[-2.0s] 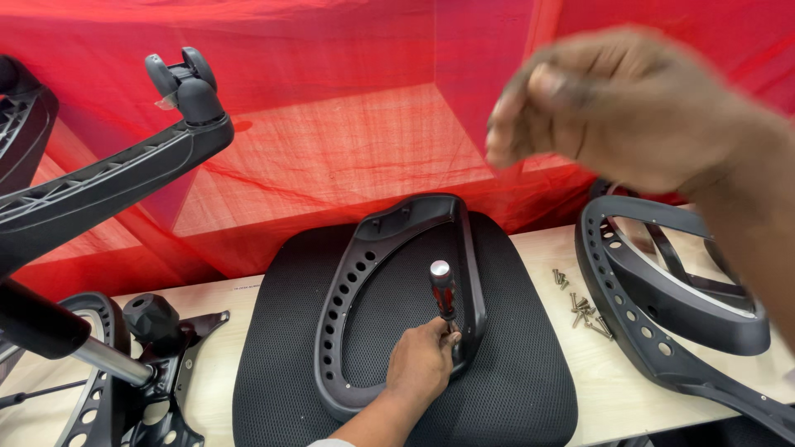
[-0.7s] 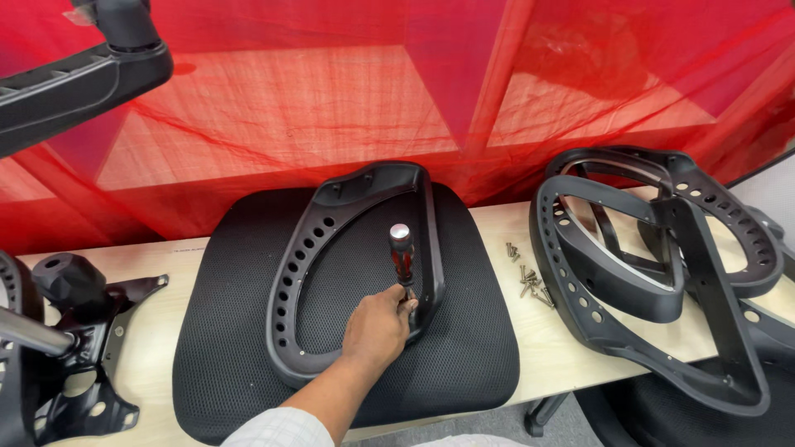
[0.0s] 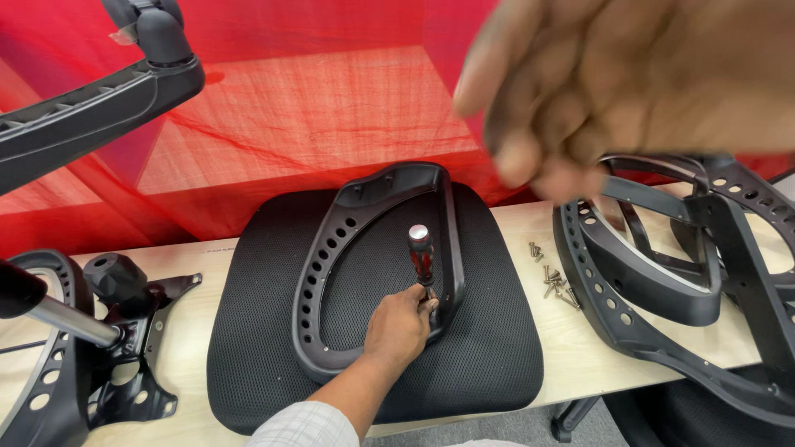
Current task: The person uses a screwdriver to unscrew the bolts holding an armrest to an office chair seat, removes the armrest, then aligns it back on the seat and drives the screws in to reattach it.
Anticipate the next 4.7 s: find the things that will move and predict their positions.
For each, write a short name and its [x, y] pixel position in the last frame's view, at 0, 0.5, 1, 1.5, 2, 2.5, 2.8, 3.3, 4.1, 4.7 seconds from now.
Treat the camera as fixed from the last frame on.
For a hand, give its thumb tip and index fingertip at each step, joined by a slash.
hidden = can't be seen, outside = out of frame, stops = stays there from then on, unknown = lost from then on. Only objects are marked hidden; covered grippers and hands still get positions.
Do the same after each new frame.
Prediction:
red and black screwdriver: [422, 261] [423, 260] [431, 271] [432, 271] [429, 272] [433, 266] [433, 273] [434, 271] [446, 271] [442, 276]
left hand: [433, 299]/[432, 306] [429, 303]/[428, 300] [433, 303]/[429, 310] [438, 305]/[431, 311] [431, 321]/[427, 313] [431, 327]/[426, 316] [429, 327]/[425, 319] [432, 325]/[427, 320] [428, 334]/[425, 337] [425, 329]/[426, 334]
right hand: [487, 172]/[471, 178] [426, 294]/[430, 280] [415, 264]/[429, 235] [423, 247]/[425, 230] [412, 244]/[421, 239] [431, 233]/[425, 226] [419, 252]/[435, 241] [429, 246]/[432, 232] [435, 241]/[451, 229] [441, 248]/[440, 233]

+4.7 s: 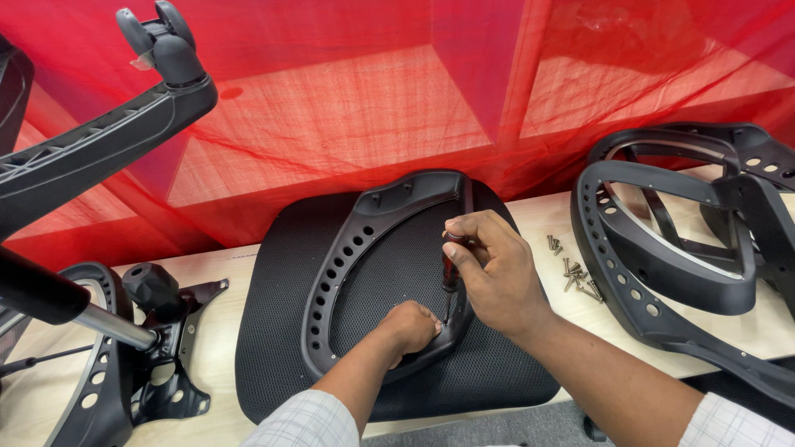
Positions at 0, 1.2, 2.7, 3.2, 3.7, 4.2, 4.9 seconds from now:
red and black screwdriver: [450, 274] [455, 273] [469, 273] [460, 269] [458, 264] [454, 268] [447, 270]
right hand: [448, 246]/[447, 231] [459, 245]/[454, 237] [485, 247]/[475, 233] [463, 241]/[462, 231] [461, 238]/[462, 229] [453, 241]/[461, 232] [444, 246]/[449, 234]

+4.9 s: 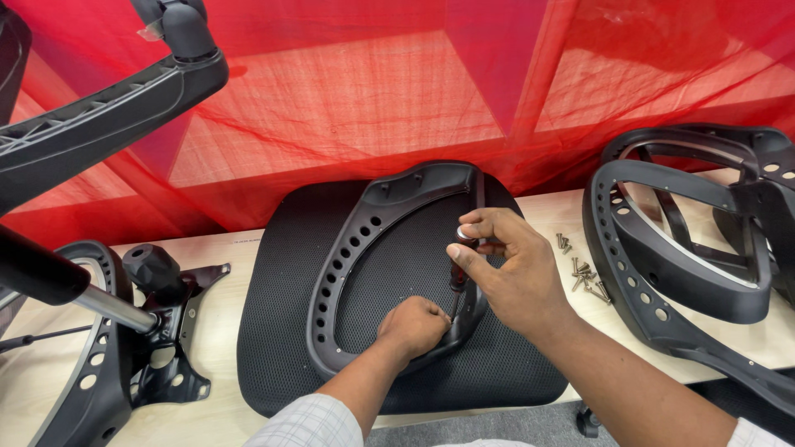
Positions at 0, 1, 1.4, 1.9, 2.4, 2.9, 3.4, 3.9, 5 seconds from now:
red and black screwdriver: [460, 273] [470, 267] [467, 265] [466, 268] [465, 266] [469, 264] [468, 263] [471, 262] [477, 263]
right hand: [458, 248]/[464, 235] [478, 236]/[476, 221] [481, 231]/[474, 223] [471, 236]/[471, 225] [472, 236]/[469, 223] [478, 233]/[472, 222] [475, 231]/[467, 222] [482, 226]/[471, 218] [486, 236]/[482, 217]

